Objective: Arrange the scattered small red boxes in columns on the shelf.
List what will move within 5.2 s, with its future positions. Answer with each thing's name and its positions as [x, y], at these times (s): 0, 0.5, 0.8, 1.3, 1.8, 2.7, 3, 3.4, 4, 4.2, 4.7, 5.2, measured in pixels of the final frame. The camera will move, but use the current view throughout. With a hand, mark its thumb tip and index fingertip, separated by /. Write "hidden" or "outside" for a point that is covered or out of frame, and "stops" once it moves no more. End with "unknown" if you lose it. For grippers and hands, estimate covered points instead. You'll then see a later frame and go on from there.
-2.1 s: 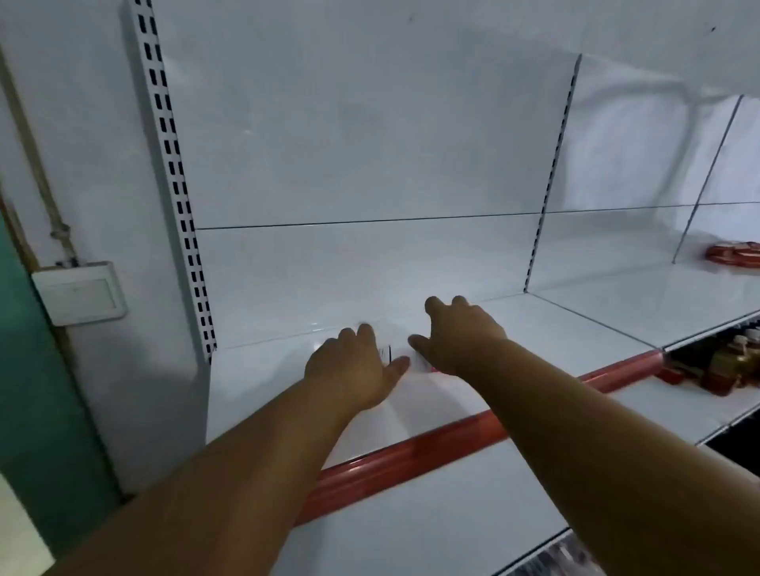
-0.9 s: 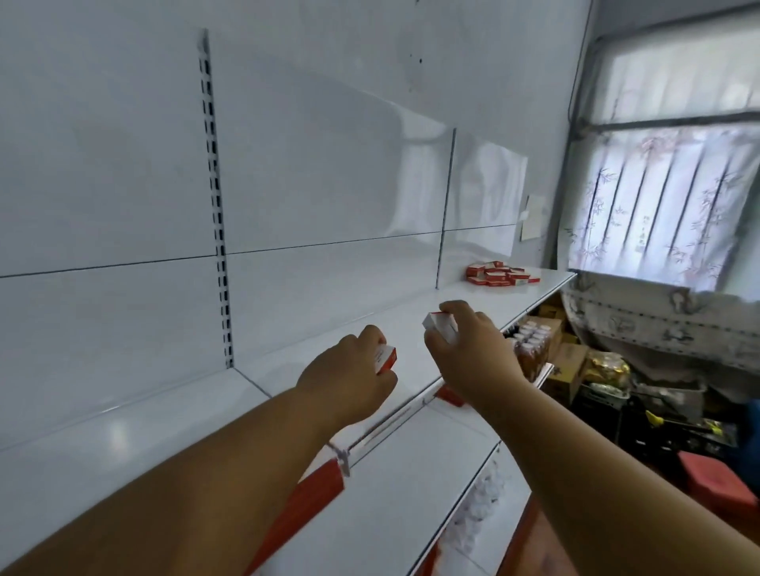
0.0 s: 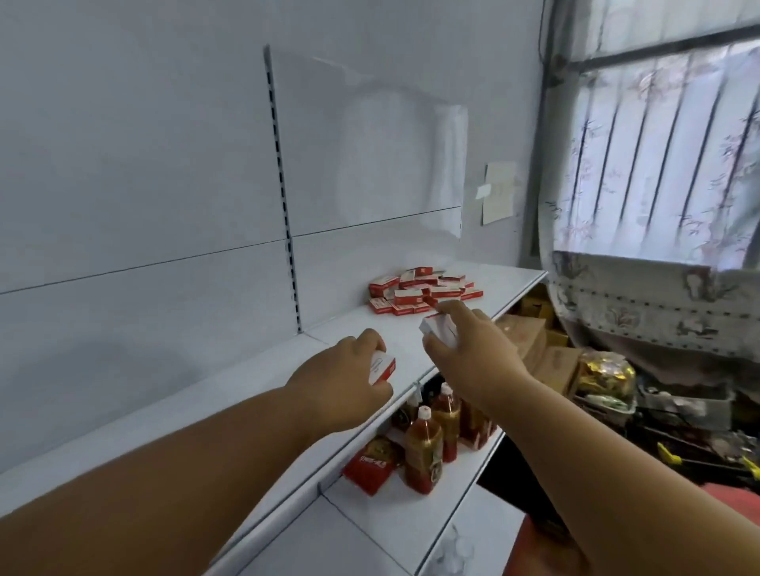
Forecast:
white and red small box: [381, 367] [443, 302] [444, 288] [442, 266] [431, 276] stops
white and red small box: [438, 329] [470, 279] [459, 268] [451, 260] [442, 266] hidden hidden [442, 274] stops
red staple box: hidden hidden hidden [453, 294] [453, 294] [447, 292] [446, 271] [452, 265] [490, 246] [487, 251] [469, 265] hidden
red staple box: hidden hidden hidden [455, 287] [455, 287] [459, 281] [457, 257] [473, 247] [497, 249] [488, 251] [471, 264] hidden
left hand: [389, 380]/[384, 348] [450, 305]/[444, 289] [455, 288]/[447, 273] [454, 270]/[439, 249] [442, 278]/[427, 261] [452, 297]/[448, 284] [442, 263]/[445, 266] [464, 270]/[446, 249] [504, 250]/[484, 237] [503, 252]/[479, 242] [485, 266]/[466, 267] [479, 257]/[475, 256]
right hand: [422, 332]/[435, 299] [459, 277]/[466, 263] [453, 269]/[456, 252] [455, 259]/[447, 251] [445, 265]/[437, 256] [460, 280]/[448, 277] [467, 244]/[465, 254] [478, 243]/[467, 249] [499, 253]/[488, 242] [488, 252]/[482, 243] [468, 258]/[462, 257] [470, 253]/[464, 252]

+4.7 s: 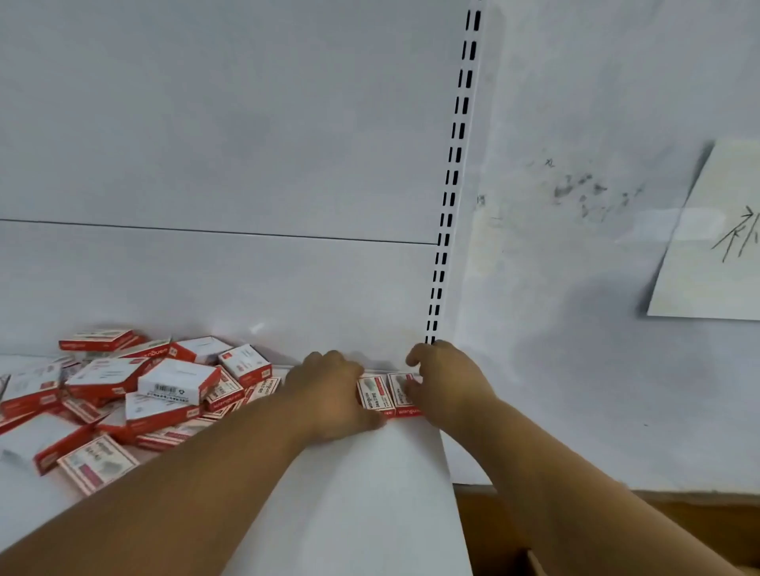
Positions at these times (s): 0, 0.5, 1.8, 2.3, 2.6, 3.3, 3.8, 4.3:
white and red small box: [107, 375] [107, 375] outside outside outside outside stops
white and red small box: [178, 380] [178, 380] [35, 318] outside outside outside stops
red staple box: [97, 341] [97, 341] [97, 341] [97, 341] [97, 341] [97, 341] [101, 338] [43, 323]
red staple box: [142, 350] [142, 350] [142, 350] [142, 350] [142, 350] [136, 354] [131, 356] [80, 332]
left hand: [391, 421]/[369, 393] [298, 391]/[304, 383] outside outside outside outside [82, 331]/[87, 331] [22, 317]/[20, 302]
right hand: [405, 376]/[408, 363] [320, 367]/[325, 355] [42, 303]/[13, 330] outside outside [11, 326]/[15, 325] [120, 355]/[148, 345] [82, 317]/[97, 330]

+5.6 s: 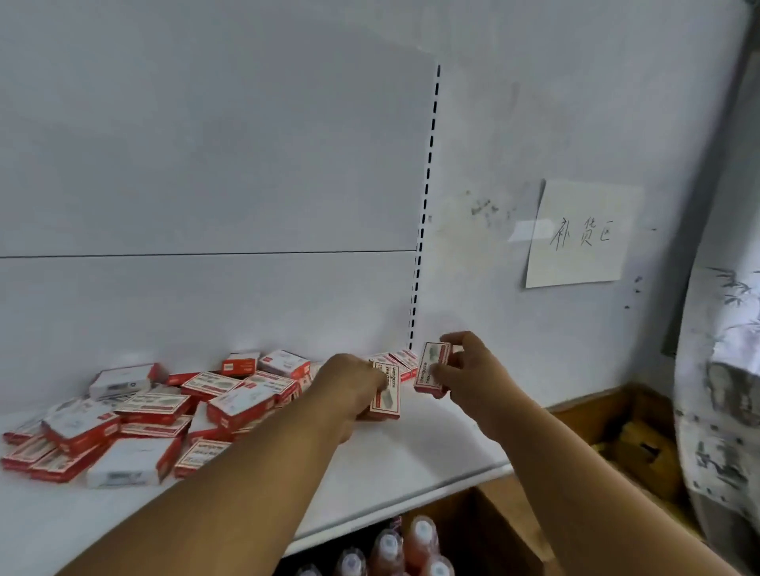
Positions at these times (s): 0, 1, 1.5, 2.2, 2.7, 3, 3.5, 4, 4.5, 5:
red staple box: [384, 392] [411, 394] stops
red staple box: [433, 367] [438, 379] stops
white and red small box: [81, 424] [81, 424] [94, 421] [112, 418] [37, 377] outside outside outside stops
white and red small box: [242, 404] [242, 404] [233, 405] [220, 406] [120, 362] outside outside outside stops
red staple box: hidden hidden hidden hidden hidden hidden hidden [1, 431] [47, 408] [8, 383]
red staple box: hidden hidden hidden hidden hidden hidden hidden [26, 451] [48, 437] [47, 397]
left hand: [379, 390]/[390, 380] [375, 366]/[358, 375] [174, 387]/[175, 379] [138, 421]/[123, 406] [14, 392]/[30, 361] outside outside outside [47, 426]/[52, 406] [9, 386]/[13, 358]
right hand: [436, 368]/[437, 346] [390, 360]/[387, 351] [227, 394]/[216, 373] [180, 409]/[233, 394] [102, 390]/[123, 341] outside outside [4, 409]/[25, 386] [1, 460]/[72, 416] [57, 382]/[73, 386]

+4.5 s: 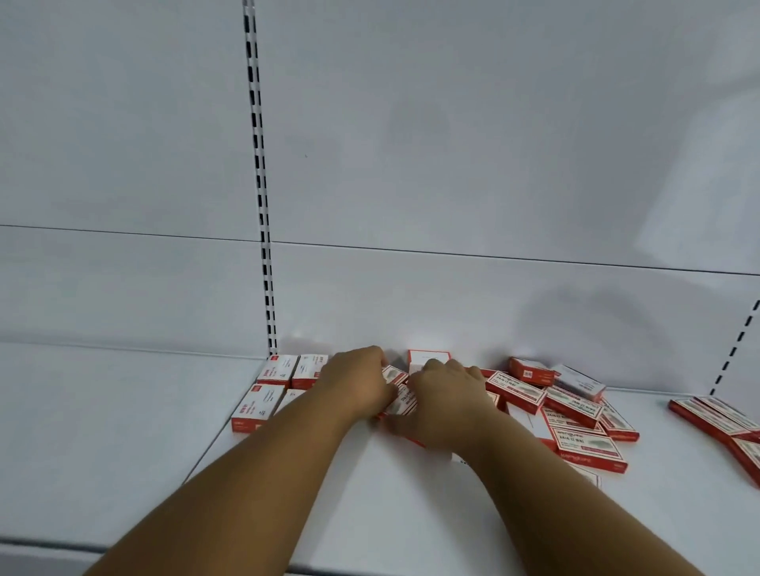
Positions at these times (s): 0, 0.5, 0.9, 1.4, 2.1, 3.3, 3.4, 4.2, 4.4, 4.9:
red staple box: [393, 376] [371, 350] [393, 343] [625, 364] [698, 400] stops
red staple box: [403, 403] [406, 371] [424, 333] [696, 362] [740, 403] stops
white and red small box: [531, 371] [531, 371] [531, 371] [531, 371] [531, 371] [538, 362] [536, 363] [392, 340] [292, 337] [253, 343]
white and red small box: [578, 381] [578, 381] [578, 381] [578, 381] [578, 381] [568, 371] [582, 369] [464, 336] [389, 341] [308, 350]
left hand: [392, 391]/[393, 375] [369, 352]/[368, 330] [395, 344]/[398, 327] [626, 365]/[621, 348] [690, 397]/[686, 391] [543, 375]/[540, 350] [525, 367]/[536, 345] [393, 313]/[403, 322] [304, 329]/[317, 330] [246, 328]/[245, 331]
right hand: [378, 413]/[401, 386] [408, 358]/[411, 363] [421, 346]/[427, 338] [691, 362]/[707, 345] [732, 395]/[744, 393] [564, 383]/[575, 364] [583, 377]/[579, 357] [458, 342]/[470, 310] [384, 348]/[397, 318] [314, 351]/[324, 327]

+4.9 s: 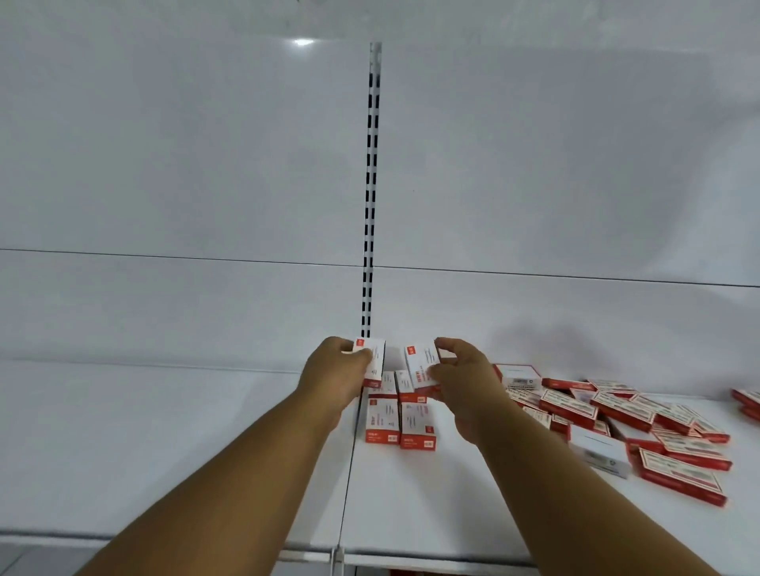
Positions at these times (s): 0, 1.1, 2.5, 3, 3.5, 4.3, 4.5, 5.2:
white and red small box: [369, 360] [380, 374] stops
white and red small box: [422, 365] hidden [411, 377] stops
red staple box: hidden hidden [568, 376] [662, 367] outside outside stops
red staple box: hidden hidden [610, 391] [721, 380] outside hidden hidden outside
left hand: [364, 346]/[359, 349] [475, 383]/[484, 370] [564, 381]/[558, 360] [656, 371]/[652, 348] outside outside [755, 422]/[752, 402] [643, 364]/[629, 360]
right hand: [427, 365]/[431, 343] [529, 371]/[527, 365] [616, 396]/[597, 373] [717, 386]/[718, 372] outside outside outside [637, 382]/[641, 349]

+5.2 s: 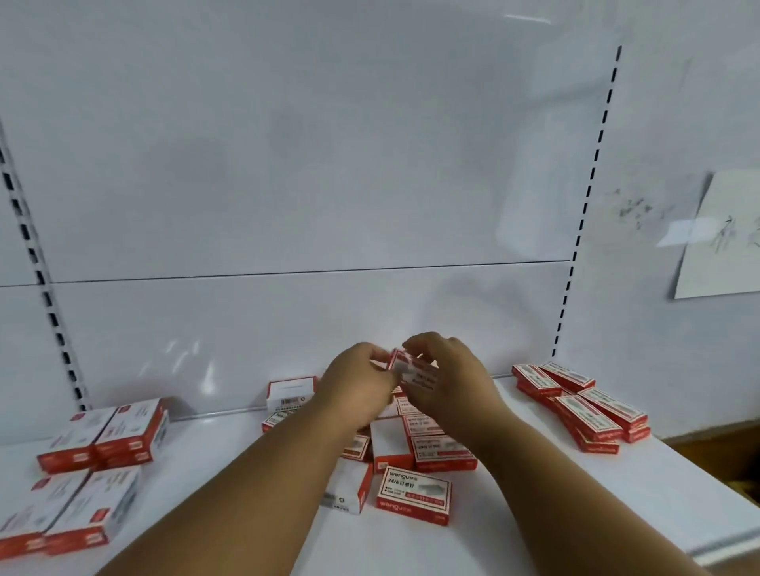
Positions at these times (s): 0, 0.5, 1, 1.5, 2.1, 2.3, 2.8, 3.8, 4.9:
red staple box: [411, 369] [407, 373] [389, 353] [459, 345] [535, 366] stops
red staple box: hidden [457, 393] [449, 354] [515, 328] [565, 369] stops
white and red small box: [291, 393] [291, 393] [291, 393] [291, 393] [291, 393] [291, 393] [291, 393] [311, 389] [312, 362]
white and red small box: [369, 408] [369, 408] [369, 408] [369, 408] [369, 408] [369, 408] [369, 408] [355, 412] [355, 353]
left hand: [406, 363]/[396, 360] [396, 374]/[388, 366] [383, 370]/[377, 353] [459, 351]/[449, 342] [537, 369]/[531, 355] [540, 370]/[534, 367] [530, 355]/[519, 343] [301, 397]/[307, 381] [300, 362]/[301, 354]
right hand: [399, 385]/[402, 347] [451, 400]/[464, 390] [446, 368]/[454, 333] [512, 323]/[513, 306] [555, 362]/[553, 362] [556, 357]/[556, 365] [545, 342]/[530, 326] [351, 416]/[356, 393] [349, 367]/[363, 323]

